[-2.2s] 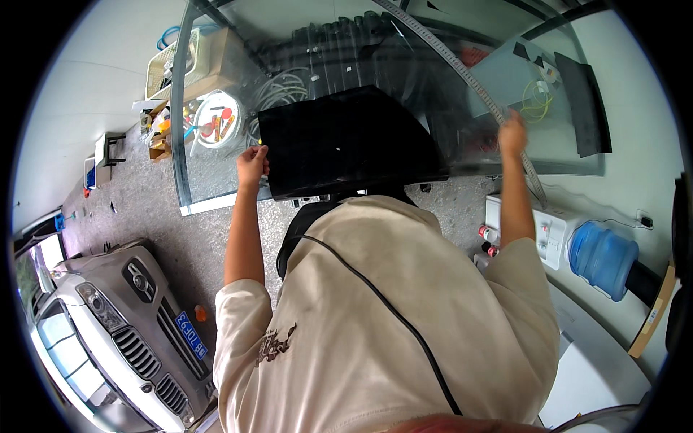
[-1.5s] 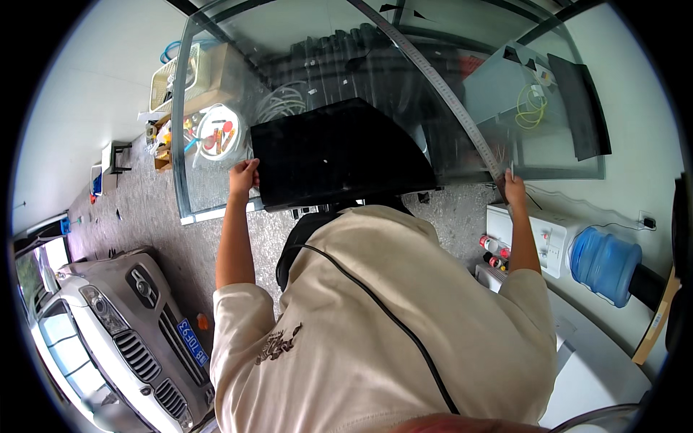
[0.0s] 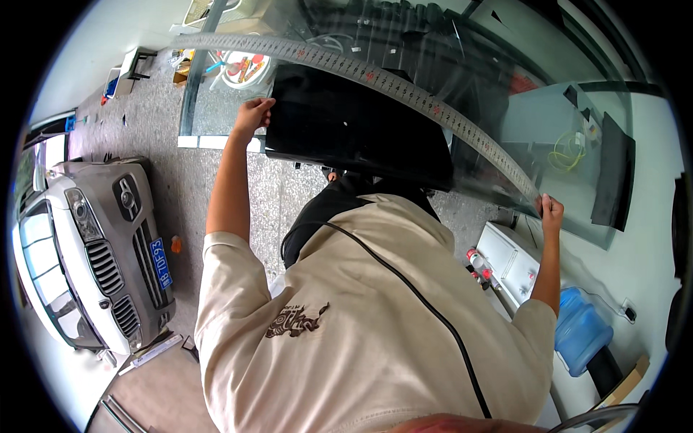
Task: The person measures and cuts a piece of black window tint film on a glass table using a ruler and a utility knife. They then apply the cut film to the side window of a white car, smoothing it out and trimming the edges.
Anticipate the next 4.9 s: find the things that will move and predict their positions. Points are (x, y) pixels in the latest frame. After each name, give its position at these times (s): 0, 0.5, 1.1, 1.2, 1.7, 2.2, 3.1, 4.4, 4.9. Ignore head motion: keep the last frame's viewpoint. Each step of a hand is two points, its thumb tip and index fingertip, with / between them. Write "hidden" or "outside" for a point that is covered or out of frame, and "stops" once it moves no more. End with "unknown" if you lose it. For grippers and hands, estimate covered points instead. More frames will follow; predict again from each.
long steel ruler: (371, 77) (384, 89) (355, 74) (351, 74) (356, 78) (365, 129) (375, 118) (359, 119) (359, 119)
silver utility knife: hidden hidden hidden hidden hidden (528, 177) (528, 147) (501, 167) (502, 168)
left hand: (273, 99)/(273, 104) (273, 98)/(271, 101) (230, 48)/(245, 34) (230, 44)/(238, 34) (178, 136)/(167, 135) (238, 116)/(231, 100) (261, 115)/(258, 91) (243, 118)/(241, 102) (242, 118)/(240, 102)
right hand: (546, 193)/(544, 211) (536, 193)/(534, 210) (519, 174)/(518, 191) (517, 175)/(516, 193) (517, 181)/(514, 198) (522, 172)/(525, 174) (525, 144)/(529, 140) (496, 162)/(501, 146) (498, 163)/(502, 146)

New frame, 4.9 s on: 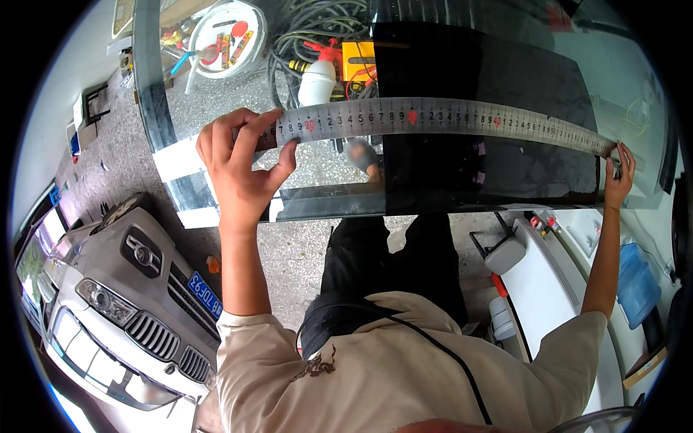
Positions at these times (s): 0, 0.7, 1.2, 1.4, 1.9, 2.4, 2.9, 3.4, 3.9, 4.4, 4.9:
long steel ruler: (509, 123) (515, 124) (547, 128) (545, 127) (541, 126) (556, 126) (380, 112) (386, 115) (489, 120) (465, 118) (463, 121)
silver utility knife: (616, 166) (621, 169) (607, 151) (579, 142) (546, 132) (417, 87) (410, 90) (413, 94) (494, 104) (481, 100) (494, 105)
left hand: (290, 146)/(276, 117) (290, 147)/(272, 118) (432, 204)/(446, 174) (496, 181)/(516, 150) (484, 181)/(488, 126) (491, 206)/(489, 142) (489, 213)/(485, 146) (484, 219)/(482, 144) (474, 221)/(490, 134) (538, 215)/(536, 152) (517, 211)/(531, 145)
right hand: (611, 157)/(618, 143) (614, 156)/(623, 147) (610, 170)/(593, 152) (590, 177)/(571, 166) (559, 146)/(551, 148) (441, 102)/(462, 93) (451, 108)/(453, 91) (456, 113)/(456, 95) (510, 116)/(523, 108) (512, 111)/(518, 102) (523, 117)/(526, 105)

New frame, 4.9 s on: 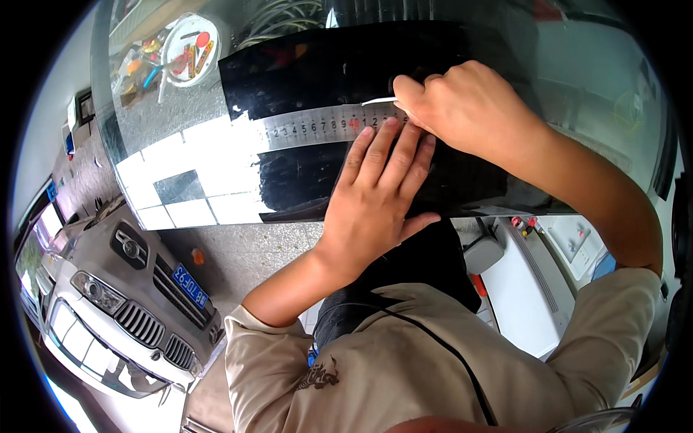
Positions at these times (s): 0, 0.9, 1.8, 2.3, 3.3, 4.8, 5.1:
long steel ruler: (357, 122) (433, 120) (437, 125) (451, 121) (421, 106) (446, 26) (390, 15)
silver utility knife: (386, 101) (475, 105) (530, 123) (571, 129) (463, 36) (549, 102) (425, 183)
black tint film piece: (363, 63) (363, 63) (363, 63) (363, 63) (375, 46) outside hidden
left hand: (426, 218)/(431, 143) (493, 238)/(495, 154) (484, 225)/(511, 146) (491, 222)/(510, 143) (290, 80)/(274, 42) (219, 73)/(207, 53) (300, 151)/(310, 130)
right hand: (430, 110)/(427, 95) (507, 114)/(512, 108) (549, 129)/(558, 128) (580, 136)/(591, 139) (468, 67)/(476, 34) (546, 110)/(553, 98) (424, 213)/(400, 202)

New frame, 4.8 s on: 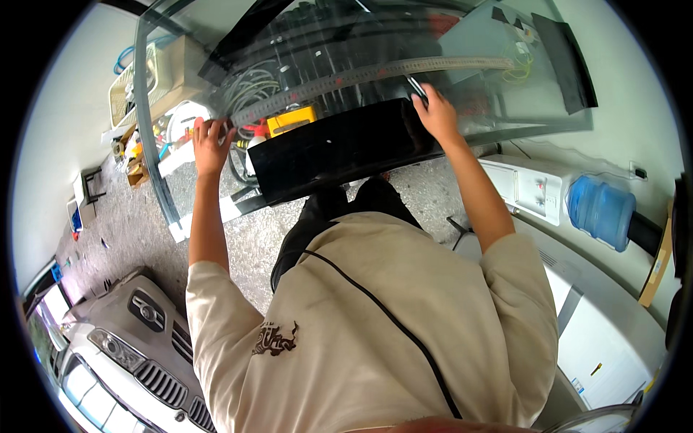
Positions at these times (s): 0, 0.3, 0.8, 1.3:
long steel ruler: (352, 77) (316, 82) stops
silver utility knife: (418, 90) (344, 152) (234, 177) (245, 168)
left hand: (232, 130)/(225, 118) (282, 149)/(285, 143) (228, 185)/(230, 178) (238, 183)/(234, 168)
right hand: (417, 95)/(420, 86) (348, 166)/(337, 168) (275, 172)/(266, 160) (276, 167)/(255, 154)

